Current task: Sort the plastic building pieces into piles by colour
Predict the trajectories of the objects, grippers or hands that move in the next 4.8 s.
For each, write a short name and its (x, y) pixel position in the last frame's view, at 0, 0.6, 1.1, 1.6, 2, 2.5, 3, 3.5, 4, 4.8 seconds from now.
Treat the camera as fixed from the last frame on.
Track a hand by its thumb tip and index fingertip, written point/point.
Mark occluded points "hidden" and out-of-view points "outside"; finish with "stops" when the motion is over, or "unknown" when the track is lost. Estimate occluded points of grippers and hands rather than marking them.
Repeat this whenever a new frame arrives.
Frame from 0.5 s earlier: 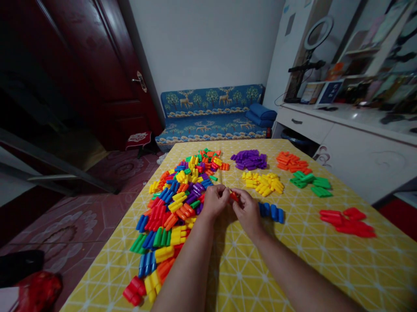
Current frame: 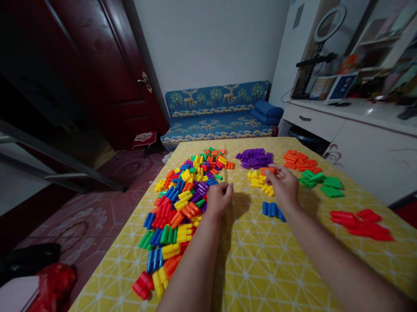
blue building piece: (212, 182) (211, 181) (222, 185) (225, 185) (234, 187) (248, 198) (262, 213) (275, 208) stops
cluster of blue building pieces: (273, 211) (273, 211) (273, 211) (273, 211) (273, 211) (273, 211) (296, 217) (302, 215) stops
bunch of purple building pieces: hidden hidden hidden hidden hidden hidden hidden (227, 188) (242, 193) (242, 192)
left hand: (230, 185)/(225, 197) (221, 190)/(216, 178) (219, 188)/(218, 183) (230, 193)/(231, 184) (231, 191)/(234, 187) (234, 186)/(235, 193) (231, 183)/(234, 190) (222, 177)/(232, 176) (227, 184)/(229, 187) (219, 198)/(220, 191)
right hand: (266, 171)/(268, 167) (242, 190)/(246, 180) (237, 201)/(238, 190) (237, 199)/(240, 186) (237, 199)/(240, 182) (245, 197)/(243, 194) (259, 211)/(255, 204) (245, 205)/(239, 190) (240, 194)/(240, 188) (239, 192)/(241, 188)

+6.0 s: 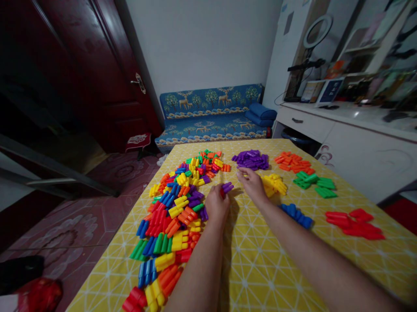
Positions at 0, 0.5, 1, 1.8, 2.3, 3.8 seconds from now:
purple building piece: (227, 187) (231, 191) (236, 176) hidden hidden hidden
red building piece: (222, 192) (218, 188) (217, 185) (230, 188) (273, 180) (329, 206)
left hand: (226, 194)/(225, 185) (222, 188)/(218, 182) (218, 190)/(213, 179) (223, 186)/(225, 185) (223, 187)/(225, 188) (233, 188)/(233, 188)
right hand: (238, 173)/(238, 169) (233, 188)/(233, 188) (235, 173)/(237, 173) (230, 190)/(233, 185) (277, 180)/(275, 174) (238, 194)/(239, 191)

